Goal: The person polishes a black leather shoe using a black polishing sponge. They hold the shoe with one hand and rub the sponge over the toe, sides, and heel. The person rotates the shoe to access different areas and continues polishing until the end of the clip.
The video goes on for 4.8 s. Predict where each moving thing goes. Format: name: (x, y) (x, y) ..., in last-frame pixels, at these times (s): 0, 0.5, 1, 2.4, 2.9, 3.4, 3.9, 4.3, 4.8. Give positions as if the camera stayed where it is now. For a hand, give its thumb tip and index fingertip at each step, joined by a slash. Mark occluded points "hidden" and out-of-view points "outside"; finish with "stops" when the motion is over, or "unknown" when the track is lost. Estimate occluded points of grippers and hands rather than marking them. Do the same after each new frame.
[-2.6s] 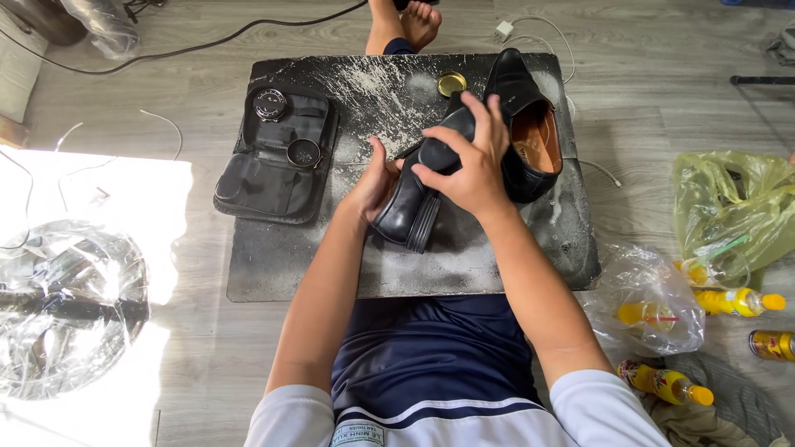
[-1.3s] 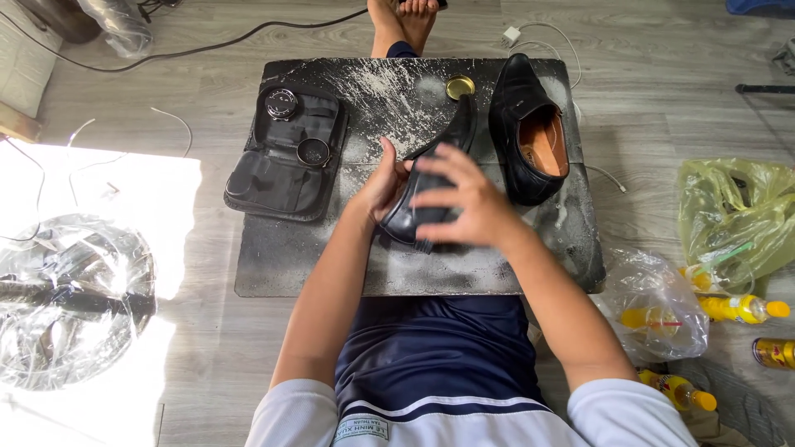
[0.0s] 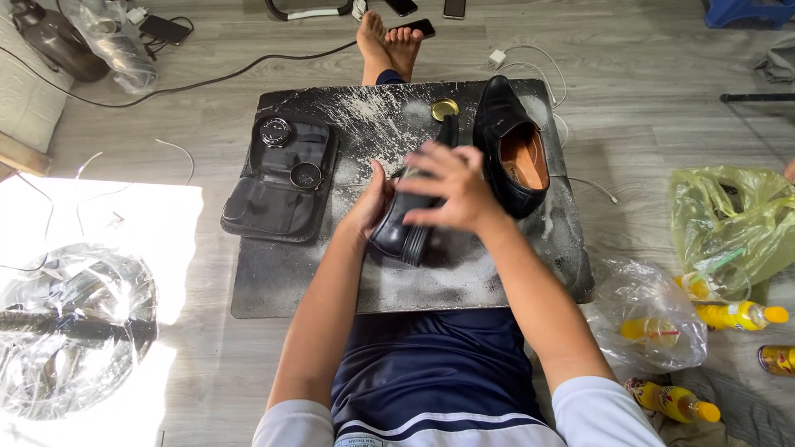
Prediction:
black polishing sponge: (429, 186) (436, 165) (411, 213) (421, 193) (415, 204) (419, 198) (427, 192) (413, 214) (439, 163)
right hand: (399, 219)/(396, 187) (406, 181)/(417, 151) (394, 253)/(386, 218) (397, 221)/(394, 189) (391, 240)/(389, 206) (397, 228)/(395, 196) (399, 221)/(400, 190) (393, 253)/(390, 221) (410, 191)/(417, 158)

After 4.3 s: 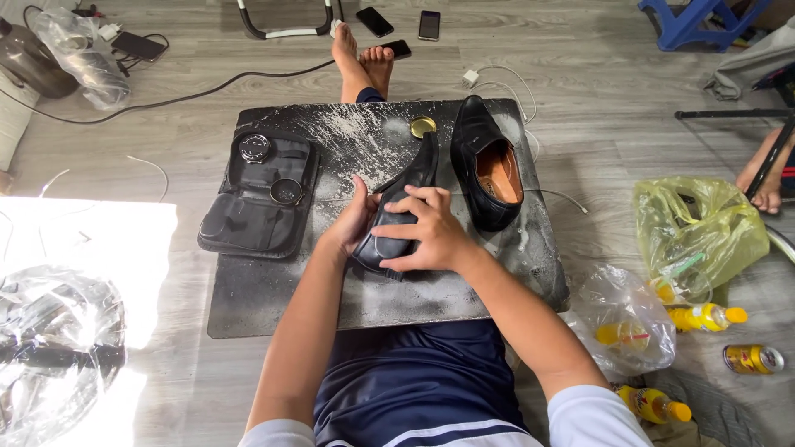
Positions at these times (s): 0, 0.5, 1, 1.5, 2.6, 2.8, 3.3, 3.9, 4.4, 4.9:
black polishing sponge: (397, 227) (422, 177) (394, 231) (421, 176) (429, 178) (416, 202) (409, 215) (418, 201) (400, 222) (403, 215)
right hand: (379, 266)/(375, 234) (394, 204)/(401, 172) (373, 275)/(366, 244) (397, 205)/(401, 170) (404, 209)/(405, 182) (395, 238)/(391, 206) (391, 249)/(385, 221) (395, 234)/(390, 206) (385, 252)/(375, 227) (383, 246)/(379, 222)

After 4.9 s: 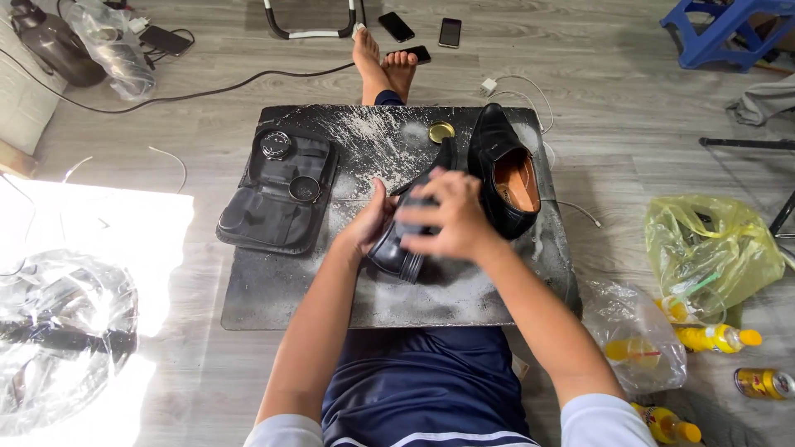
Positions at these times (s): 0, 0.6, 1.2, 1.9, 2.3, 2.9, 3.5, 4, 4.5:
black polishing sponge: (420, 214) (434, 191) (430, 207) (415, 222) (417, 214) (413, 236) (408, 243) (437, 197) (413, 231)
right hand: (399, 243)/(396, 219) (407, 228)/(405, 203) (408, 234)/(406, 207) (397, 247)/(390, 225) (399, 243)/(392, 215) (397, 257)/(394, 245) (388, 271)/(380, 256) (421, 214)/(412, 201) (393, 246)/(392, 236)

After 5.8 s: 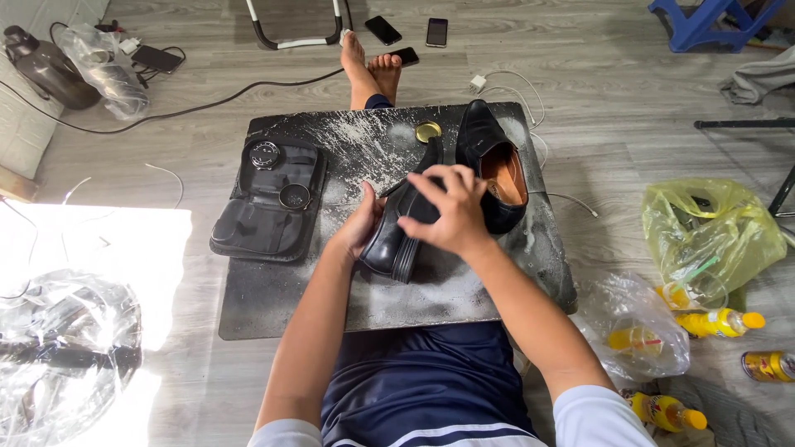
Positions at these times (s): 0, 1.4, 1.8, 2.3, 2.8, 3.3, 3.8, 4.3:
black polishing sponge: (427, 199) (426, 203) (416, 212) (405, 239) (428, 192) (406, 233) (422, 208) (422, 202)
right hand: (399, 219)/(407, 175) (399, 219)/(402, 182) (387, 233)/(386, 195) (383, 269)/(375, 232) (408, 206)/(407, 175) (386, 250)/(375, 224) (401, 222)/(396, 193) (394, 222)/(397, 183)

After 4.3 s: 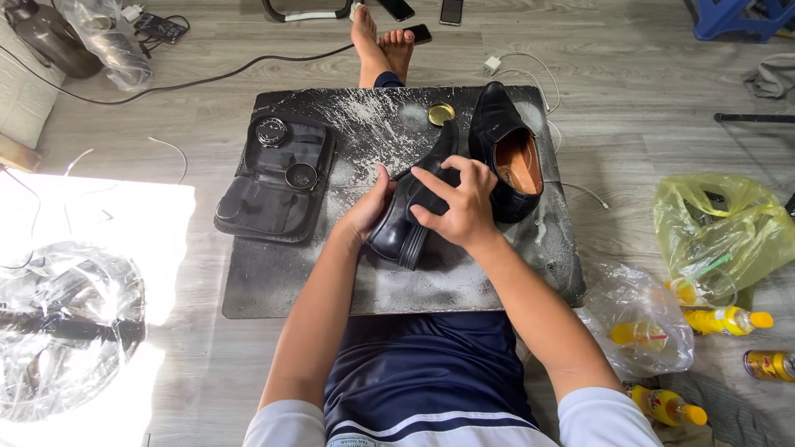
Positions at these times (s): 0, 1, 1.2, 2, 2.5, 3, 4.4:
black leather shoe: (414, 197) (414, 197) (412, 197) (408, 178) (409, 180) (410, 184) (398, 166)
black polishing sponge: (437, 189) (422, 204) (420, 208) (432, 181) (437, 177) (453, 164) (445, 143)
left hand: (376, 164)/(414, 191) (380, 165)/(415, 189) (378, 167)/(414, 190) (436, 239)/(413, 213) (434, 241)/(415, 210) (371, 185)/(412, 179) (346, 121)/(412, 137)
right hand: (408, 209)/(413, 169) (397, 229)/(401, 194) (395, 236)/(399, 197) (411, 211)/(425, 154) (417, 195)/(426, 145) (434, 173)/(462, 128) (426, 154)/(443, 119)

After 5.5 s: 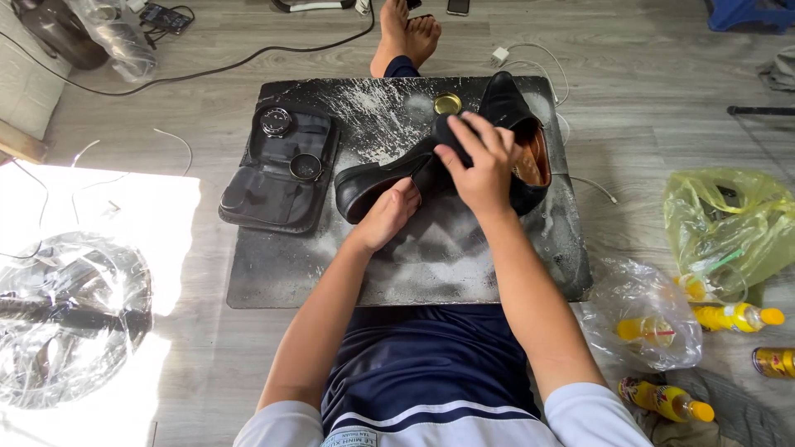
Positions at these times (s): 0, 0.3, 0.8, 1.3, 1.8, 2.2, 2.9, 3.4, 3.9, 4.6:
black leather shoe: (410, 174) (413, 183) (408, 183) (409, 182) (410, 184) (411, 183) (409, 183) (411, 188) stops
black polishing sponge: (455, 137) (427, 163) (437, 153) (451, 140) (452, 148) (450, 144) (449, 144) (423, 170) (409, 179) (433, 161)
left hand: (394, 187)/(427, 172) (429, 226)/(423, 190) (416, 221)/(413, 185) (387, 163)/(412, 188) (383, 161)/(418, 188) (368, 169)/(418, 174) (372, 168)/(418, 179) (367, 163)/(418, 176) (371, 171)/(418, 176) (363, 170)/(420, 176)
right hand: (434, 147)/(448, 117) (406, 178)/(411, 152) (416, 163)/(423, 141) (430, 150)/(440, 130) (432, 153)/(439, 134) (430, 154)/(437, 136) (442, 159)/(438, 150) (416, 186)/(415, 179) (397, 201)/(398, 190) (423, 171)/(430, 170)

